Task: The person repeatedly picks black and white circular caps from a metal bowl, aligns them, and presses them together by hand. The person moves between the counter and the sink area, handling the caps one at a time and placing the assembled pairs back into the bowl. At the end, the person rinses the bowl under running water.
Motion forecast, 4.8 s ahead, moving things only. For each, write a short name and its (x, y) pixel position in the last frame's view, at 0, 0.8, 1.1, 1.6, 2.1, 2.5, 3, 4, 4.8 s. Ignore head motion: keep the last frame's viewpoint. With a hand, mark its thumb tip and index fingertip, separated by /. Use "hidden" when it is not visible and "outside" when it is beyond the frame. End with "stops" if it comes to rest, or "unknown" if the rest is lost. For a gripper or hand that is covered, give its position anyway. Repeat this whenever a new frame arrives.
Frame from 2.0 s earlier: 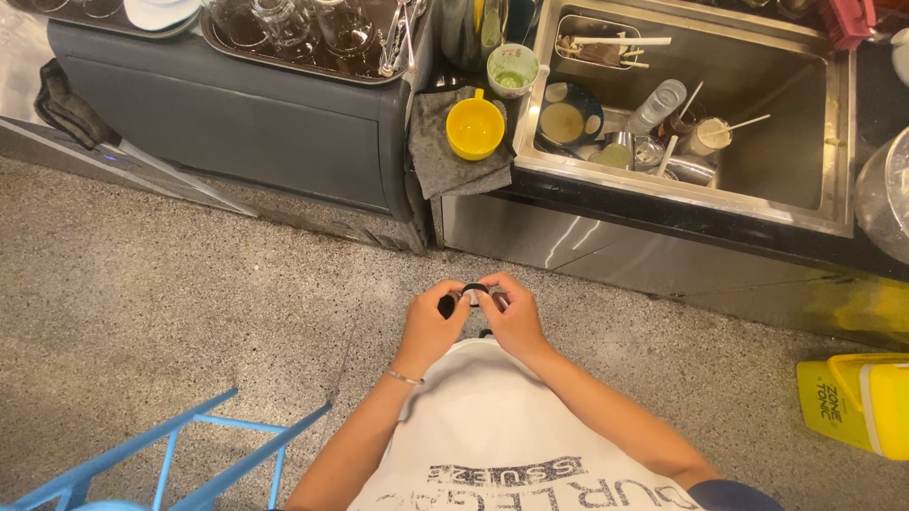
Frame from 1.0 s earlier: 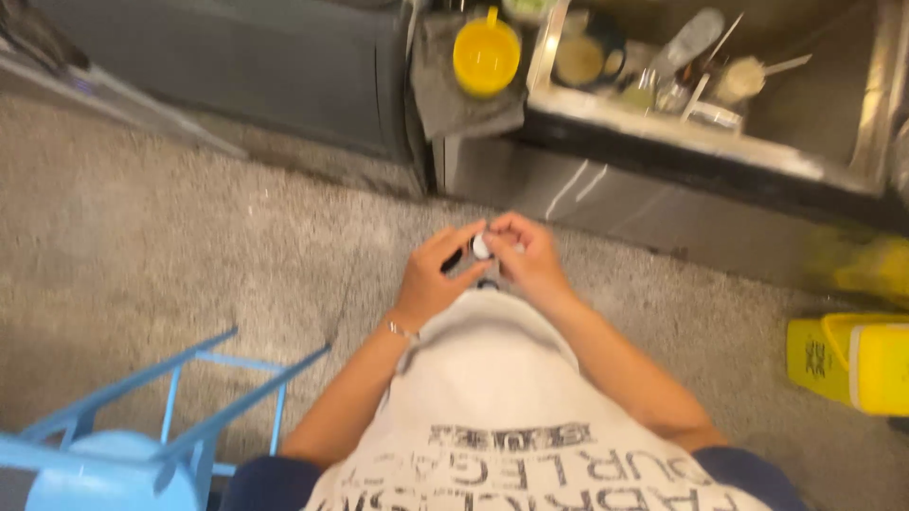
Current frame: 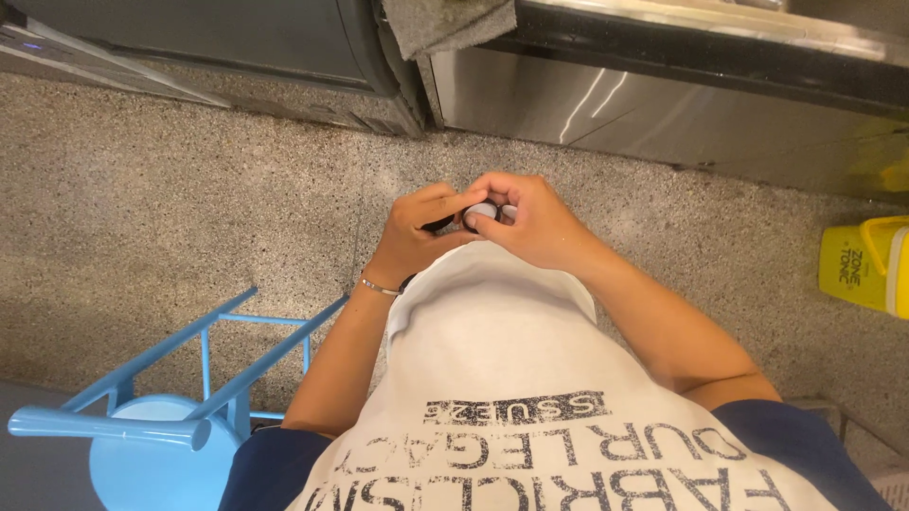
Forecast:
black bottle cap: (480, 216) (485, 235) (484, 232) (484, 241) (485, 247) (490, 242) (487, 234) (470, 230) (512, 253)
black bottle cap: (438, 223) (443, 244) (441, 240) (436, 247) (437, 251) (441, 248) (441, 247) (434, 232) (457, 239)
white round cap liner: (480, 213) (485, 234) (484, 230) (484, 238) (486, 244) (490, 240) (488, 232) (470, 230) (511, 253)
left hand: (479, 241)/(481, 194) (482, 259)/(487, 216) (483, 253)/(488, 210) (482, 261)/(481, 217) (481, 264)/(485, 226) (481, 258)/(487, 222) (487, 244)/(476, 214) (484, 264)/(470, 204) (513, 276)/(517, 227)
right hand: (471, 220)/(466, 208) (495, 244)/(477, 213) (482, 240)/(483, 231) (475, 246)/(470, 239) (479, 255)/(475, 246) (482, 245)/(482, 237) (483, 234)/(483, 224) (521, 240)/(511, 197) (515, 250)/(526, 250)

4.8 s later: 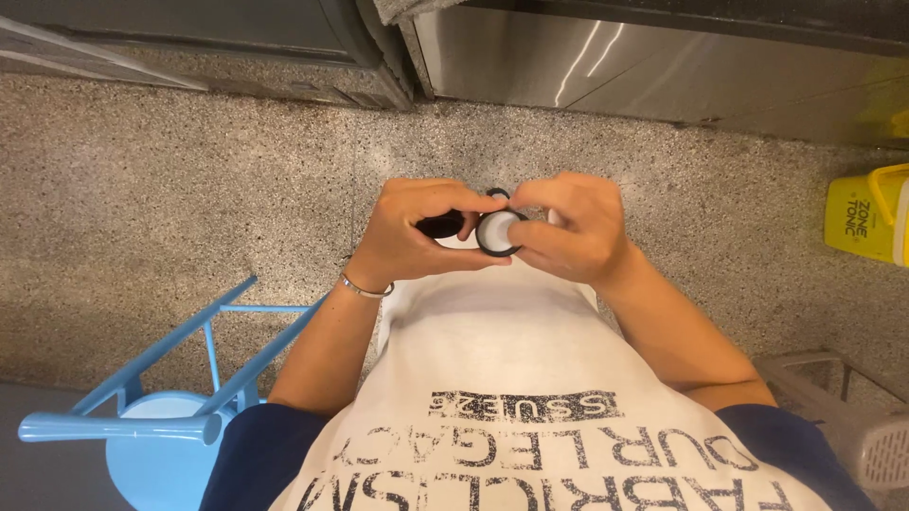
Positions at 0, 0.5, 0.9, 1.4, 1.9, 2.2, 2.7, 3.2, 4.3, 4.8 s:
black bottle cap: (500, 233) (496, 219) (472, 192) (515, 254) (544, 459) outside outside outside hidden hidden
black bottle cap: (440, 223) (448, 208) (493, 225) (546, 246) (569, 429) outside outside outside outside outside
white round cap liner: (498, 233) (496, 219) (472, 194) (515, 254) (544, 459) outside outside outside hidden hidden
white round cap liner: hidden hidden hidden (649, 100) (554, 324) (585, 485) outside outside outside outside
left hand: (502, 257)/(503, 206) (496, 249)/(500, 200) (466, 196)/(491, 183) (481, 292)/(531, 222) (548, 502)/(541, 425) outside outside outside outside outside
right hand: (503, 229)/(514, 229) (513, 240)/(523, 231) (490, 232)/(492, 214) outside/(590, 72) (558, 324)/(508, 336) (588, 496)/(583, 483) outside outside outside outside

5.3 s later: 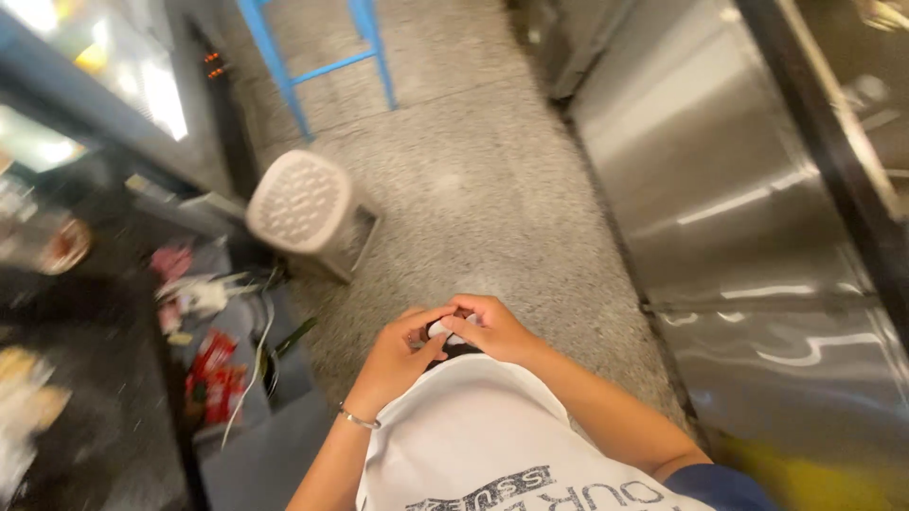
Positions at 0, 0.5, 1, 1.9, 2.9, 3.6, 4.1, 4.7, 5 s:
black bottle cap: (442, 331) (537, 276) (549, 166) (608, 40) outside outside outside outside outside
white round cap liner: (440, 329) (539, 283) (566, 186) (607, 40) hidden outside outside outside outside
white round cap liner: hidden (573, 291) (579, 185) (642, 49) hidden hidden hidden hidden hidden
left hand: (444, 339)/(456, 309) (538, 279)/(542, 274) (550, 165)/(556, 168) (608, 50)/(608, 53) (693, 5)/outside outside outside outside/(701, 0) outside
right hand: (448, 324)/(442, 325) (546, 281)/(547, 279) (554, 178)/(558, 178) (619, 43)/(619, 45) outside outside outside outside outside

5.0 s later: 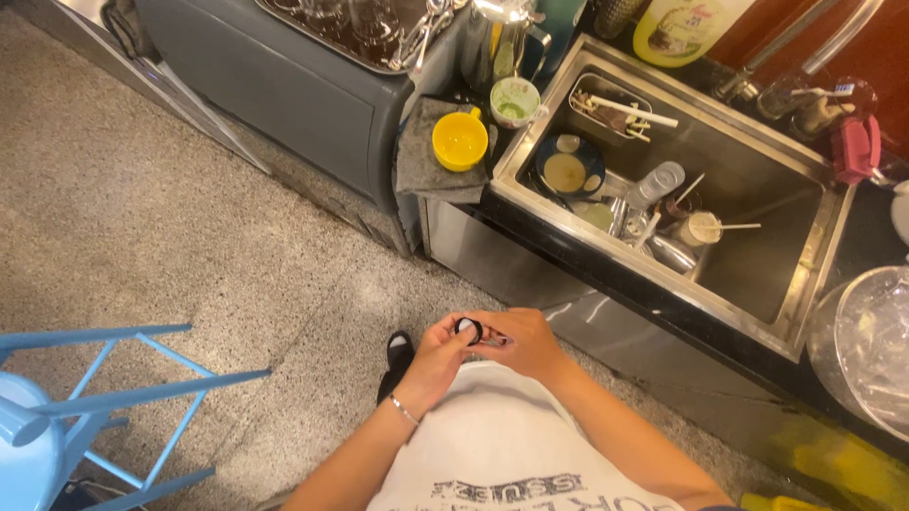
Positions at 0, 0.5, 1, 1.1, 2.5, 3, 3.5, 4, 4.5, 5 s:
black bottle cap: (467, 331) (464, 337) (471, 362) (469, 347) (474, 358) (470, 334) (470, 334) (476, 367) (405, 435) outside
white round cap liner: (466, 331) (463, 336) (471, 361) (466, 346) (474, 356) (470, 334) (470, 336) (476, 367) (419, 502) outside
white round cap liner: hidden hidden hidden hidden hidden hidden hidden hidden (453, 376) outside
left hand: (470, 331)/(478, 319) (469, 339)/(464, 322) (470, 356)/(464, 328) (469, 345)/(460, 321) (478, 364)/(478, 334) (464, 334)/(476, 330) (460, 328)/(471, 321) (472, 372)/(479, 357) (405, 429)/(414, 417) outside
right hand: (468, 351)/(467, 312) (476, 359)/(461, 320) (489, 384)/(459, 347) (479, 371)/(455, 331) (483, 384)/(455, 352) (474, 356)/(466, 319) (466, 349)/(473, 323) (476, 385)/(479, 356) (449, 382)/(423, 369) outside

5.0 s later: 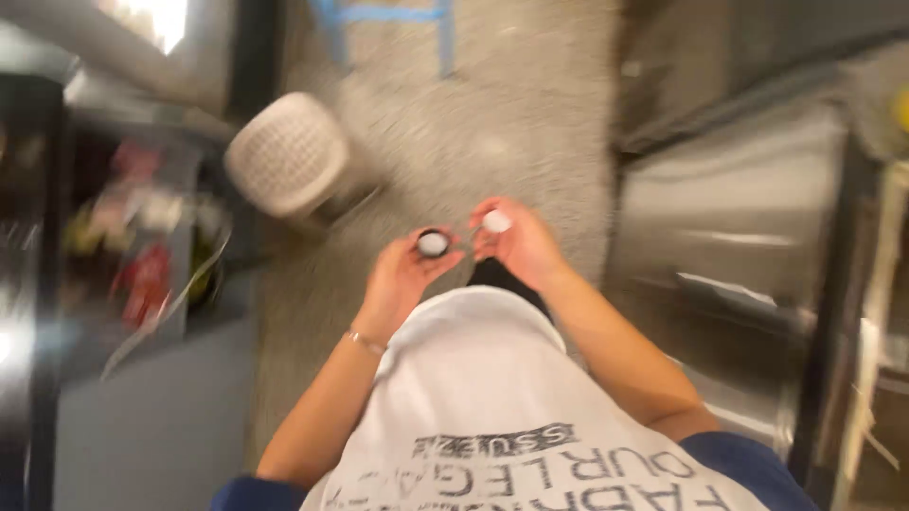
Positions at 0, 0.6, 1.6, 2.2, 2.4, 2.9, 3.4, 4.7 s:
black bottle cap: (433, 243) (170, 353) hidden hidden hidden hidden hidden hidden
black bottle cap: hidden hidden hidden hidden hidden outside outside (110, 387)
white round cap liner: (433, 244) (170, 353) hidden hidden hidden hidden hidden hidden
white round cap liner: (496, 221) (201, 306) outside outside outside outside outside (117, 390)
left hand: (410, 236)/(437, 234) (141, 368)/(172, 331) outside outside outside outside outside (103, 416)/(133, 388)
right hand: (505, 204)/(484, 212) (178, 295)/(192, 312) outside outside outside outside outside (139, 389)/(144, 391)

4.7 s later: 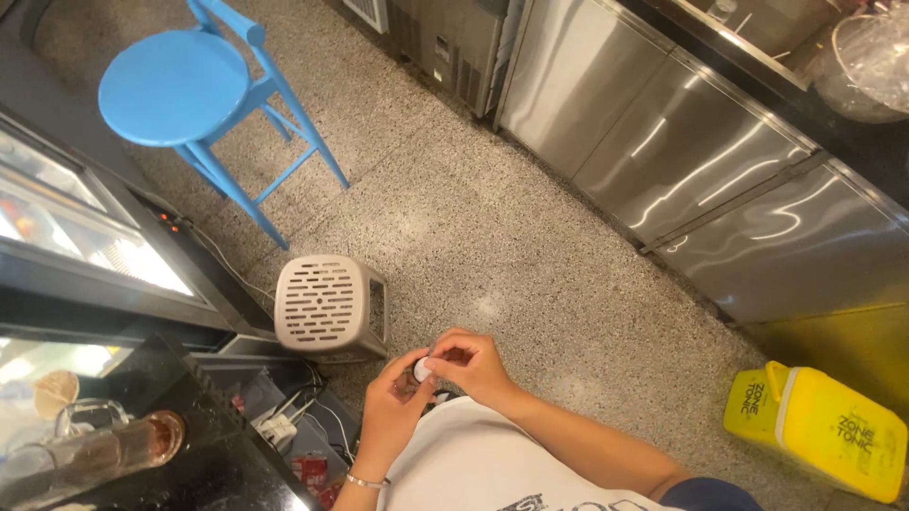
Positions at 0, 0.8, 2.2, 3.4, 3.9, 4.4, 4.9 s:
black bottle cap: (418, 372) (419, 380) (435, 415) (385, 440) outside hidden hidden
white round cap liner: (423, 369) (419, 386) (437, 415) (384, 438) outside hidden hidden
left hand: (435, 379)/(430, 350) (416, 384)/(419, 378) (435, 401)/(438, 405) (397, 427)/(394, 428) outside outside outside
right hand: (432, 364)/(435, 362) (425, 385)/(425, 380) (446, 430)/(422, 400) (400, 433)/(371, 438) outside outside (439, 499)/(426, 496)

